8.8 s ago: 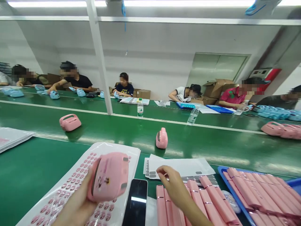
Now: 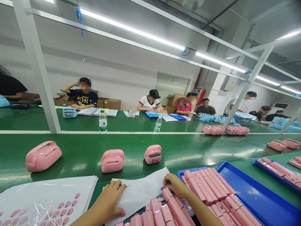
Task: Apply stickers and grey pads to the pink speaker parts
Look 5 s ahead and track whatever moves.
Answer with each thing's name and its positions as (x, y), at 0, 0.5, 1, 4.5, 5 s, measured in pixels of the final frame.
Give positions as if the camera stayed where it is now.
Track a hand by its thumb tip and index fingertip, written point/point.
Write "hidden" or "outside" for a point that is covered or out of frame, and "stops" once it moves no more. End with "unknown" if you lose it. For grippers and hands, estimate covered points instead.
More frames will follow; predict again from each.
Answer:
pink speaker: (43, 156) (43, 156) (43, 156) outside outside
white backing sheet: (137, 191) (119, 176) (25, 218) outside outside
left hand: (123, 214)/(127, 188) (107, 184)/(109, 183) outside outside outside
right hand: (169, 187)/(164, 188) (178, 178)/(176, 176) (145, 184)/(146, 182) outside outside

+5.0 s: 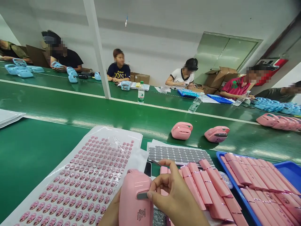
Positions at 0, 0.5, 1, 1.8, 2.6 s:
pink speaker: (136, 200) (136, 201) (136, 201) (130, 195) (129, 197)
grey oval pad: (142, 196) (142, 199) (142, 197) (131, 180) (129, 180)
grey oval pad: (156, 163) (154, 164) (154, 164) (146, 204) (135, 214)
left hand: (136, 184)/(139, 183) (139, 184)/(142, 184) (139, 181)/(142, 182) (129, 182)/(135, 186) (129, 186)/(140, 184)
right hand: (151, 194)/(156, 167) (152, 195)/(155, 167) (152, 194)/(155, 167) (150, 196)/(151, 200) (141, 204)/(142, 211)

